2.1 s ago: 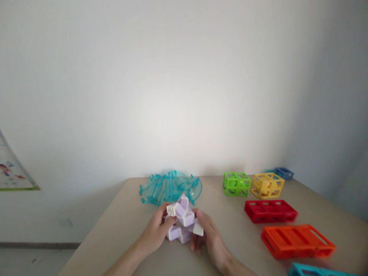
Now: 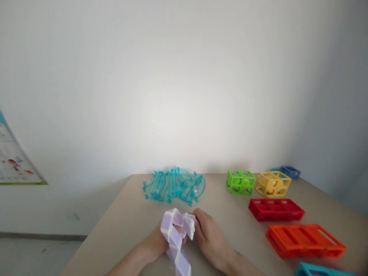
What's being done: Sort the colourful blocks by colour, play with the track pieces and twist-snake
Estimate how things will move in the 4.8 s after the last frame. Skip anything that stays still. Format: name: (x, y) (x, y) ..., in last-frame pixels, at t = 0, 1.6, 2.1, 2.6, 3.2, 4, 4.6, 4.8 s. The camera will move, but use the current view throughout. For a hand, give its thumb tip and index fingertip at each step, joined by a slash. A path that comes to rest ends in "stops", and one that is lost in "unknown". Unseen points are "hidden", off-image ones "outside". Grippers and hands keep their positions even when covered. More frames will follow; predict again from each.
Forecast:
purple and white twist-snake: (176, 236) (170, 245) (182, 261) (182, 253) (180, 253) (181, 254) (184, 247) (183, 248)
left hand: (189, 230)/(187, 235) (187, 240)/(196, 220) (192, 249)/(199, 229) (187, 246)/(190, 220) (187, 230)/(184, 234) (189, 232)/(187, 234) (180, 222)/(185, 223) (178, 224)/(187, 228)
right hand: (191, 216)/(191, 227) (186, 226)/(194, 251) (187, 234)/(200, 250) (191, 230)/(203, 247) (189, 231)/(201, 248) (188, 231)/(199, 248) (193, 225)/(190, 253) (193, 227)/(186, 250)

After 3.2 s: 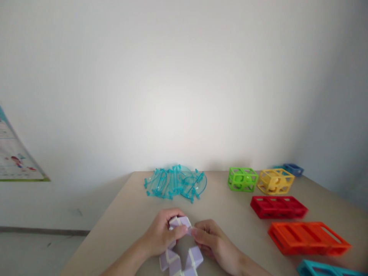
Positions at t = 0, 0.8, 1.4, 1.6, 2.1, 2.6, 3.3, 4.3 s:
purple and white twist-snake: (182, 249) (183, 250) (186, 243) (185, 245) (192, 250) (182, 247) (182, 242) (190, 251)
left hand: (188, 227)/(185, 230) (190, 229)/(188, 230) (181, 218)/(186, 220) (180, 221)/(189, 225) (186, 250)/(200, 240) (186, 225)/(185, 227) (184, 221)/(190, 219) (188, 226)/(191, 239)
right hand: (190, 228)/(203, 244) (190, 228)/(200, 245) (195, 221)/(192, 249) (195, 224)/(188, 246) (192, 230)/(197, 269) (190, 226)/(189, 251) (195, 224)/(190, 247) (194, 236)/(207, 260)

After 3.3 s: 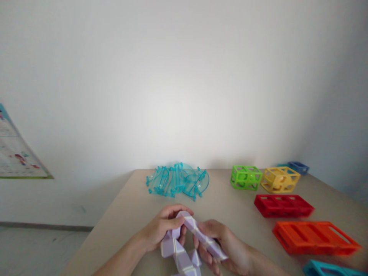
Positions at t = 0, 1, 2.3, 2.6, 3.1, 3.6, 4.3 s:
purple and white twist-snake: (185, 241) (193, 249) (176, 240) (179, 241) (175, 255) (175, 243) (183, 253)
left hand: (187, 220)/(193, 217) (191, 225)/(194, 237) unknown
right hand: (198, 222)/(193, 246) (197, 234)/(210, 258) (194, 234)/(187, 222) (200, 230)/(194, 228) (201, 257)/(193, 255) (195, 236)/(194, 244) (199, 252)/(196, 254)

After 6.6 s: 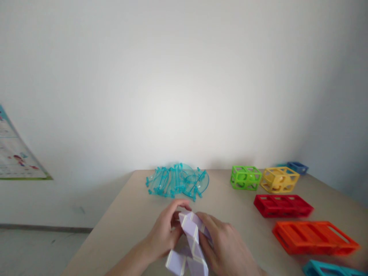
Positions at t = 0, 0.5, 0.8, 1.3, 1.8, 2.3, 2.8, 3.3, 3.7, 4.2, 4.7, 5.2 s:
purple and white twist-snake: (191, 236) (195, 232) (188, 236) (185, 239) (186, 236) (187, 261) (189, 269) (194, 240) (196, 232) (195, 239) (198, 249) (201, 253)
left hand: (187, 224)/(192, 210) (193, 220)/(200, 241) (191, 227)/(190, 256) (187, 222)/(184, 262) (182, 219)/(179, 265) (180, 266)/(173, 274) (167, 229)/(175, 269) (184, 245)/(178, 238) (190, 239)/(179, 237) (193, 254)/(181, 249) outside/(185, 253) outside/(192, 252)
right hand: (201, 229)/(195, 225) (207, 228)/(196, 210) (200, 236)/(198, 239) (199, 241)/(194, 243) (200, 240)/(189, 232) (189, 260)/(186, 258) (200, 274)/(191, 272) (199, 243)/(197, 244) (199, 237)/(198, 236) (196, 247)/(199, 251) (205, 254)/(201, 256) (213, 259)/(204, 257)

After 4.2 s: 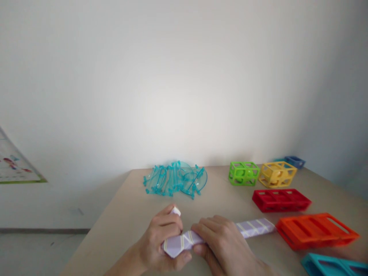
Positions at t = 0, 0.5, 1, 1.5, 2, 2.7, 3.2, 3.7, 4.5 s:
purple and white twist-snake: (193, 238) (196, 248) (199, 253) (199, 225) (213, 217) (227, 219) (222, 226) (224, 231) (228, 226)
red magnetic tile block: (281, 200) (281, 200) (281, 200) (284, 199) (286, 200) (289, 201) (289, 200) (290, 199) (292, 201)
orange magnetic tile block: (316, 231) (316, 231) (316, 231) (316, 231) (316, 231) (323, 233) (325, 234) (328, 233) (328, 231)
left hand: (191, 254)/(179, 249) outside/(183, 253) outside/(189, 253) (180, 239)/(199, 220) (178, 206)/(188, 239) (181, 220)/(191, 203) (173, 244)/(185, 211) (166, 257)/(189, 223) (167, 212)/(182, 213)
right hand: (194, 246)/(198, 249) (203, 255)/(199, 255) (211, 259)/(202, 256) (199, 234)/(192, 217) (199, 220)/(190, 215) (194, 221)/(183, 207) (191, 240)/(182, 240) (183, 254)/(178, 244) (190, 232)/(185, 231)

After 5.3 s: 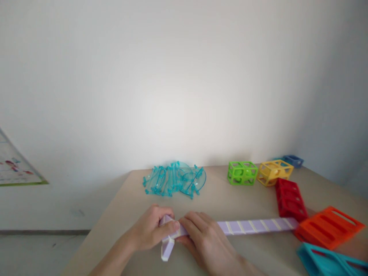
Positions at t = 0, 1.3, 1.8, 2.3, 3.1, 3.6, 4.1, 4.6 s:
purple and white twist-snake: (225, 228) (227, 227) (229, 220) (231, 222) stops
orange magnetic tile block: (329, 228) (329, 228) (333, 232) (336, 233) (338, 234) stops
left hand: (179, 222)/(170, 231) (176, 207)/(175, 228) (174, 206)/(179, 218) (173, 208)/(171, 223) (185, 222)/(180, 225) (171, 221)/(175, 243) (175, 225)/(179, 241) (178, 227)/(176, 242)
right hand: (178, 239)/(180, 232) (193, 225)/(180, 217) (194, 220)/(181, 208) (200, 226)/(179, 209) (188, 223)/(176, 208) (191, 221)/(176, 207) stops

